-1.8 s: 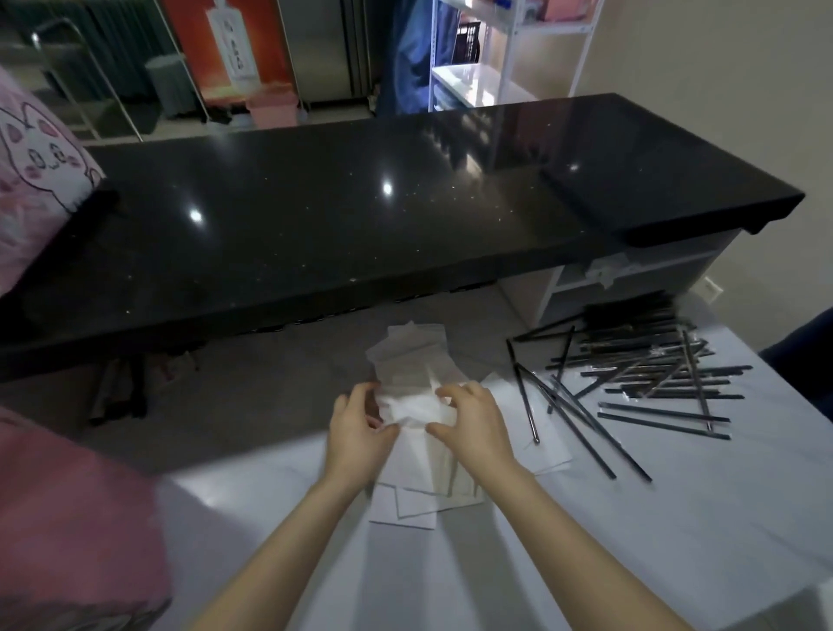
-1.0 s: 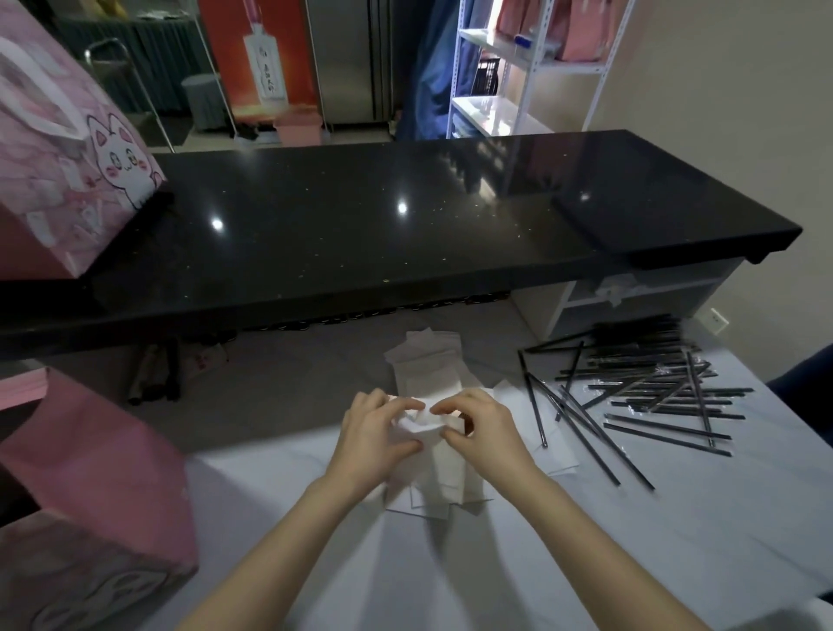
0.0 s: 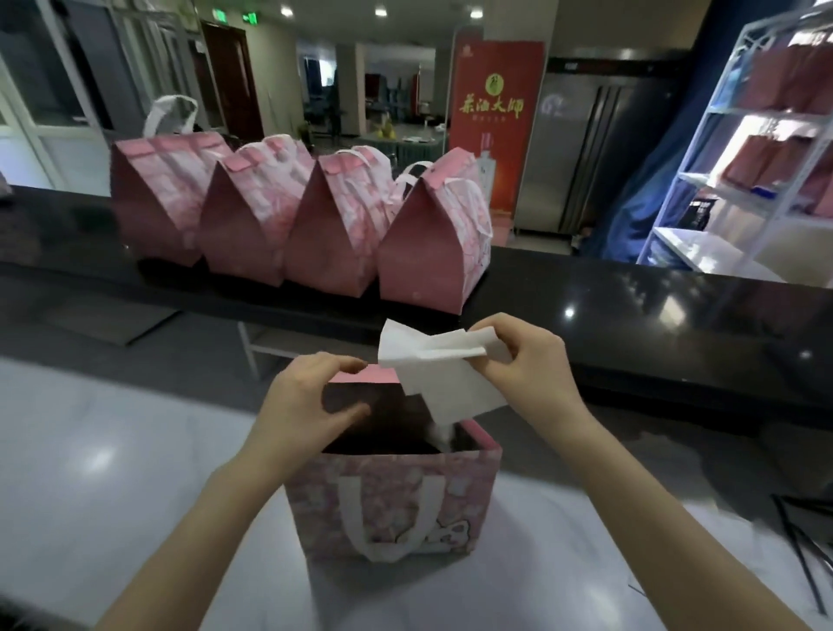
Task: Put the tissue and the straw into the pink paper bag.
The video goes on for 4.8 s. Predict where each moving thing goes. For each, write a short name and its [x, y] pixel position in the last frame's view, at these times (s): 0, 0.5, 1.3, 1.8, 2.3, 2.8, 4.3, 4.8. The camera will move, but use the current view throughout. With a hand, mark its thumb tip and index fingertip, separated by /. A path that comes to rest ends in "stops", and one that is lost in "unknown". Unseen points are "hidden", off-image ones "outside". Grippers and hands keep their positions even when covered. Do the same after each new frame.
white tissue: [442, 367] [375, 435] hidden hidden hidden hidden hidden hidden
black wrapped straw: outside outside outside outside outside outside [347, 378] hidden
pink paper bag with cat print: [393, 479] [393, 479] [393, 479] [393, 479] [393, 479] [393, 479] [393, 479] [376, 468]
left hand: [366, 412]/[366, 367] [342, 446]/[332, 357] [571, 468]/[575, 465] outside [813, 594]/outside [811, 567]/outside [326, 430]/[323, 402] [319, 423]/[316, 405]
right hand: [466, 351]/[465, 345] [392, 421]/[397, 407] [677, 517]/[660, 503] outside outside outside [397, 397]/[376, 384] [393, 422]/[386, 385]

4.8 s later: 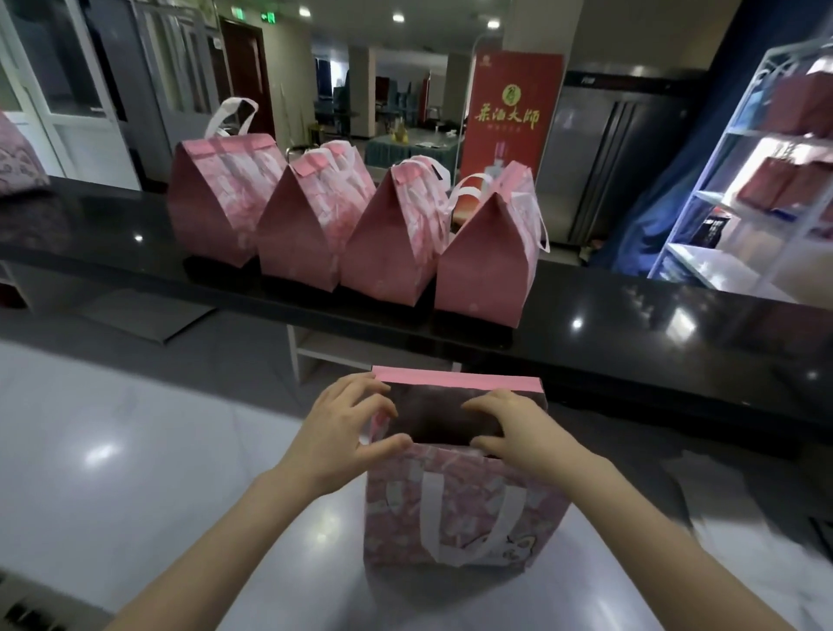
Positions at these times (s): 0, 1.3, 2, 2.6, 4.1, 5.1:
pink paper bag with cat print: [458, 481] [463, 484] [461, 489] [461, 495] [454, 491] [400, 488]
left hand: [409, 435]/[395, 416] [408, 423]/[392, 414] [381, 423]/[390, 424] [395, 432]/[404, 426] [417, 426]/[408, 420] [357, 544]/[341, 457]
right hand: [472, 435]/[461, 398] [528, 431]/[534, 431] [531, 442]/[530, 437] [523, 433]/[513, 426] [458, 421]/[450, 420] [400, 553]/[417, 473]

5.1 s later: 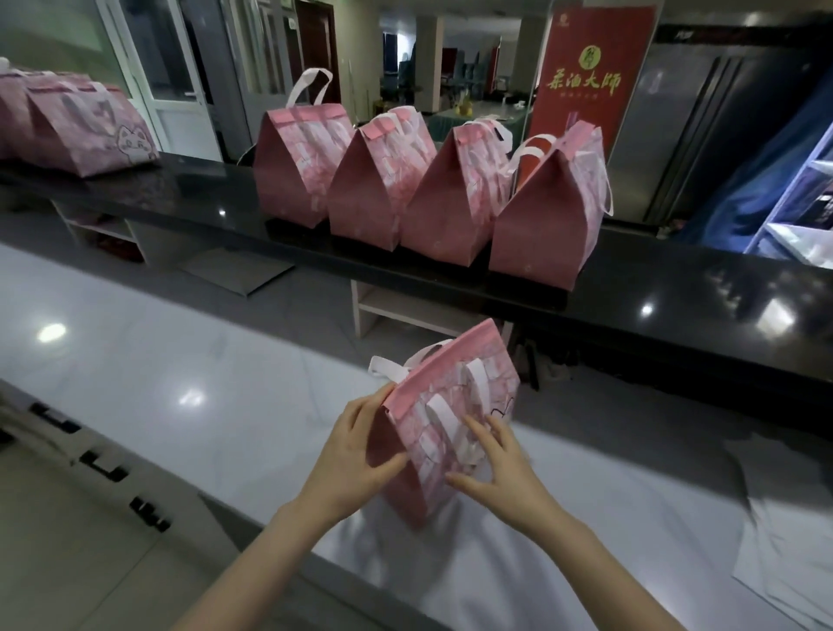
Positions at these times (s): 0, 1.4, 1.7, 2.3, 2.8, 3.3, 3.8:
pink paper bag with cat print: [446, 419] [201, 290] [108, 217] [135, 157] [181, 154] [209, 147] [204, 144]
left hand: [407, 458]/[395, 385] [195, 339]/[119, 256] [99, 269]/[23, 167] [124, 192]/[81, 116] [168, 179]/[146, 123] [197, 177]/[182, 123] [192, 180]/[178, 128]
right hand: [443, 474]/[462, 412] [267, 352]/[239, 266] [178, 282]/[147, 195] [177, 207]/[158, 145] [205, 199]/[198, 148] [227, 186]/[225, 142] [219, 182]/[228, 150]

